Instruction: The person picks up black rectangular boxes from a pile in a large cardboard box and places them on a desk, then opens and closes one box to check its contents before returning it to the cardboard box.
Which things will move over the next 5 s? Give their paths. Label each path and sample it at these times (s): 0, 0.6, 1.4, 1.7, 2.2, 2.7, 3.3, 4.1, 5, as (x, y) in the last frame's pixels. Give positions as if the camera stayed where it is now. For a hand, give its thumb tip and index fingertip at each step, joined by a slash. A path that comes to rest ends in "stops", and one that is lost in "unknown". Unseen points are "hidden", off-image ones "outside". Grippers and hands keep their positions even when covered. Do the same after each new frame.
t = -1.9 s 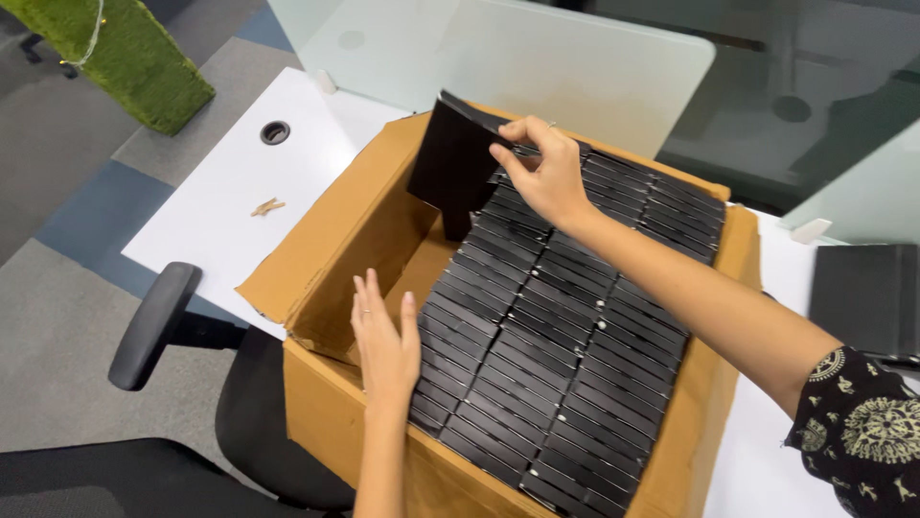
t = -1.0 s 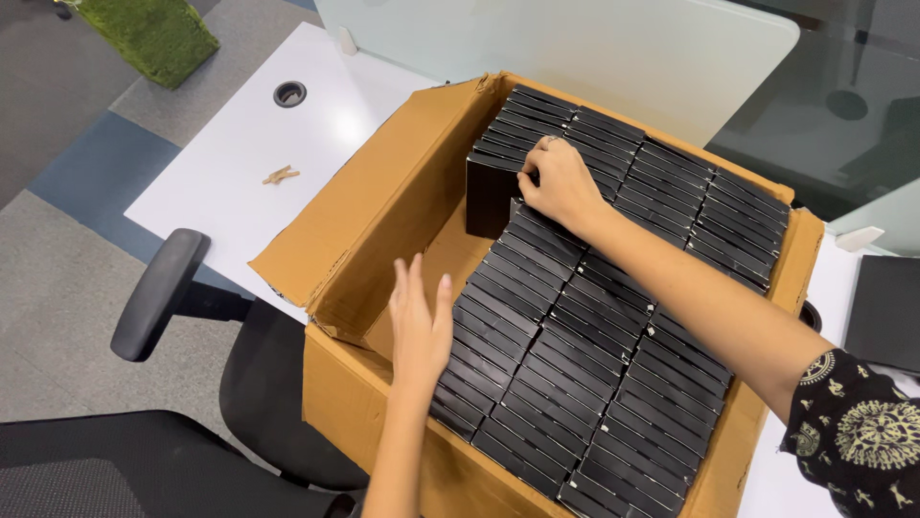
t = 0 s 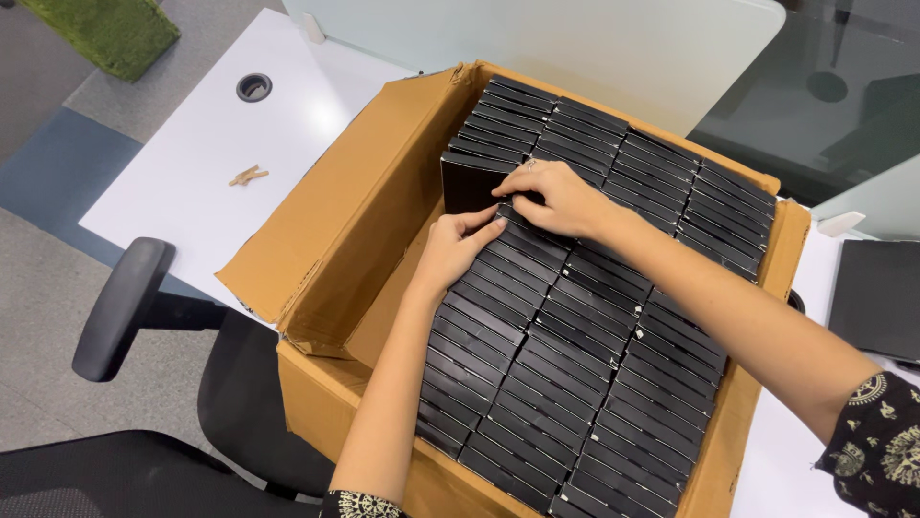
slim black box: (535, 230) (535, 230) (535, 211) (536, 212) (538, 208) (538, 208) (537, 207) (533, 210) (547, 208)
left hand: (503, 223)/(500, 208) (492, 221)/(498, 201) (491, 236)/(503, 221) (480, 229)/(502, 222) (485, 200)/(505, 215) (501, 201)/(495, 232) (512, 207)/(510, 215) (513, 202)/(504, 215) (464, 192)/(480, 238)
right hand: (516, 202)/(497, 193) (513, 198)/(501, 182) (534, 203)/(530, 190) (527, 216)/(528, 197) (541, 199)/(533, 191) (541, 198)/(531, 189) (543, 213)/(541, 200) (537, 244)/(530, 214) (540, 244)/(538, 209)

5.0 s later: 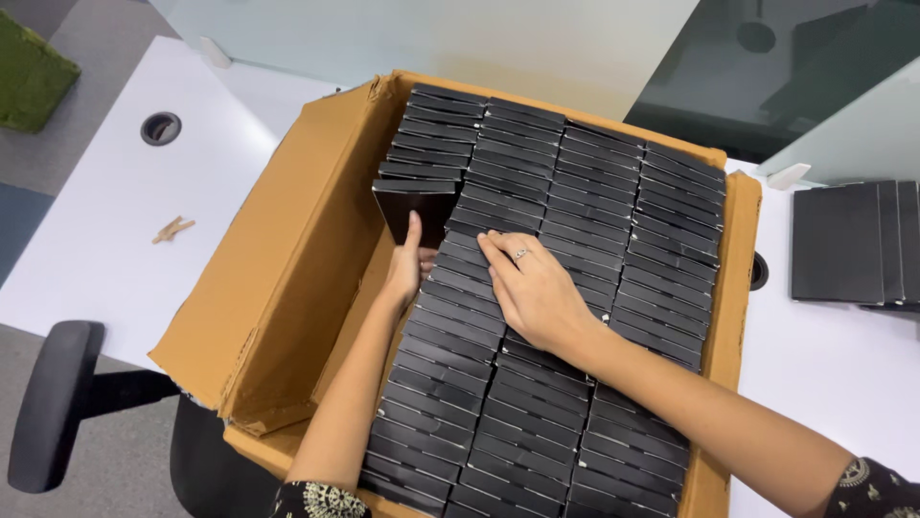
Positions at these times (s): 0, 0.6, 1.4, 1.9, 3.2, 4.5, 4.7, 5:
left hand: (411, 215)/(439, 255) (426, 234)/(443, 254) (407, 206)/(406, 207) (435, 225)/(400, 208) (464, 223)/(437, 214) stops
right hand: (492, 271)/(483, 234) (492, 270)/(484, 235) (599, 287)/(592, 248) (680, 305)/(666, 272) (497, 243)/(488, 229) (507, 245)/(484, 231) (505, 249)/(489, 233) (496, 239)/(488, 222)

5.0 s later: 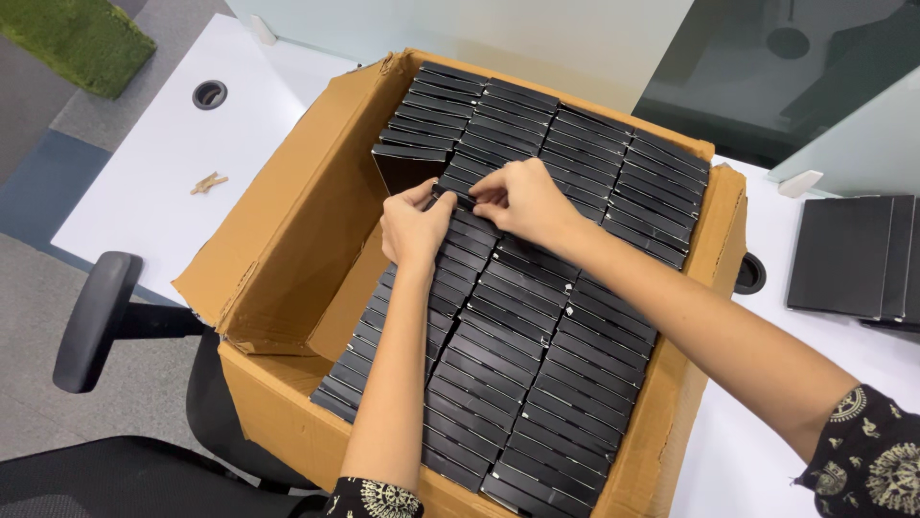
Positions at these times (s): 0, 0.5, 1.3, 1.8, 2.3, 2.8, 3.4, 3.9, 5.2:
slim black box: (839, 255) (839, 255) (839, 255) (839, 255) (839, 255) (839, 255) (839, 255) (839, 255) (813, 307)
left hand: (450, 196)/(433, 183) (455, 198)/(435, 181) (437, 187)/(432, 173) (416, 193)/(431, 186) (419, 199)/(436, 183) (434, 197)/(420, 197) (437, 157)/(439, 144) (770, 231)/(760, 176) (854, 320)/(793, 323)
right hand: (479, 208)/(473, 193) (487, 210)/(478, 205) (490, 218)/(473, 202) (498, 230)/(472, 199) (497, 225)/(473, 199) (500, 228)/(475, 192) (589, 259)/(542, 212) (798, 290)/(805, 239) (851, 384)/(872, 346)

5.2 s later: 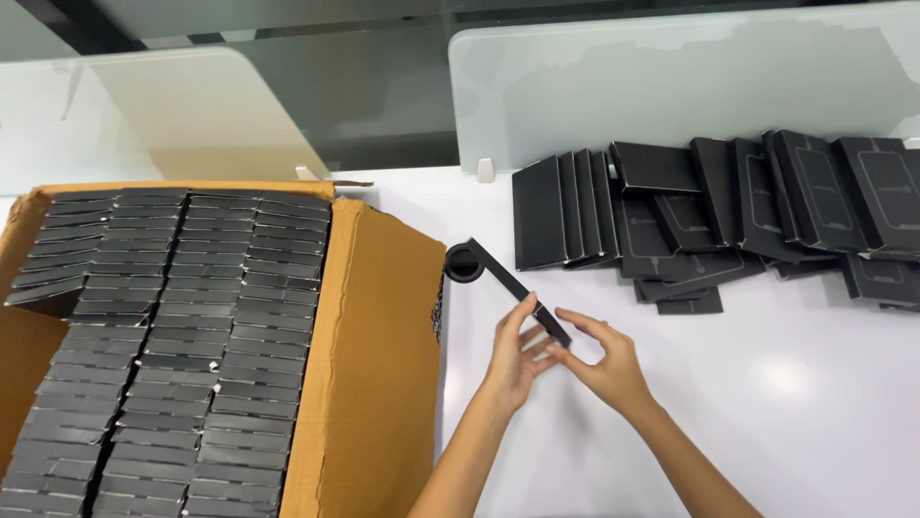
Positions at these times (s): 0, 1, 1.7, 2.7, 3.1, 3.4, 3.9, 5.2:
slim black box: (517, 292) (553, 394) (556, 392) (552, 397) (553, 398) (552, 391) stops
left hand: (526, 298)/(525, 307) (548, 410)/(537, 387) (538, 393)/(535, 362) (525, 399)/(529, 365) (513, 396)/(526, 367) (512, 392)/(523, 363) (507, 388)/(520, 361) (557, 393)/(523, 358)
right hand: (551, 352)/(559, 311) (574, 401)/(561, 385) (581, 392)/(572, 373) (587, 408)/(581, 380) (595, 405)/(580, 380) (599, 391)/(577, 366) (617, 401)/(572, 393) (598, 385)/(595, 341)

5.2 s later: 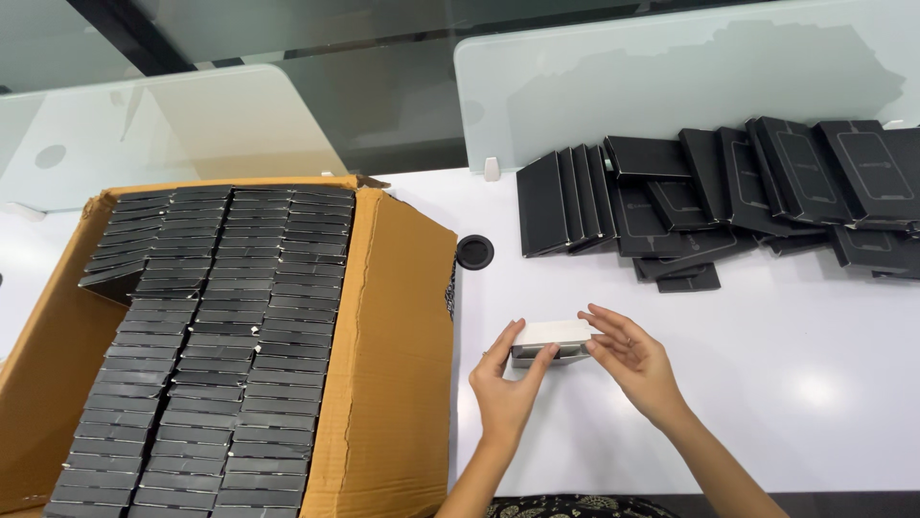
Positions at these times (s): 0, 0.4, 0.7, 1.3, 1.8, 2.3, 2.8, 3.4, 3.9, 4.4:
slim black box: (551, 348) (549, 354) (556, 348) (555, 346) (547, 344) (470, 336) outside (35, 310) (148, 289) (152, 285)
left hand: (553, 350)/(523, 321) (547, 364)/(525, 319) (544, 355)/(533, 325) (534, 352)/(533, 338) (533, 356)/(534, 339) (517, 375)/(434, 316) (120, 376)/outside (108, 292)/outside (167, 279)/(109, 269) (150, 279)/(155, 283)
right hand: (592, 346)/(590, 308) (586, 347)/(583, 313) (598, 341)/(585, 328) (586, 346)/(572, 333) (576, 352)/(573, 336) (499, 354)/(511, 343) (314, 388)/(295, 345) (288, 363)/(282, 315) (281, 361)/(283, 319) (281, 360)/(285, 322)

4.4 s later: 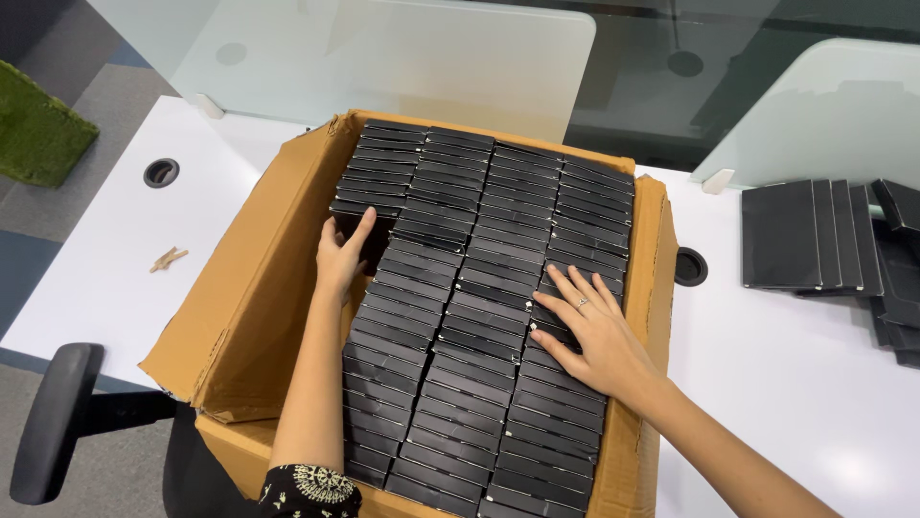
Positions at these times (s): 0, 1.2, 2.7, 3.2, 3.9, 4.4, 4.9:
slim black box: (779, 235) (779, 235) (756, 252) (797, 345) (860, 402) (847, 406) (853, 409)
left hand: (369, 213)/(352, 215) (591, 228)/(540, 179) (783, 307)/(751, 301) (757, 306)/(733, 277) (839, 420)/(833, 353) (832, 419)/(826, 383) (842, 410)/(832, 382)
right hand: (535, 339)/(535, 297) (628, 340)/(633, 298) (789, 292)/(800, 285) (851, 385)/(845, 366) (856, 398)/(856, 361) (858, 422)/(841, 394) (867, 409)/(837, 395)

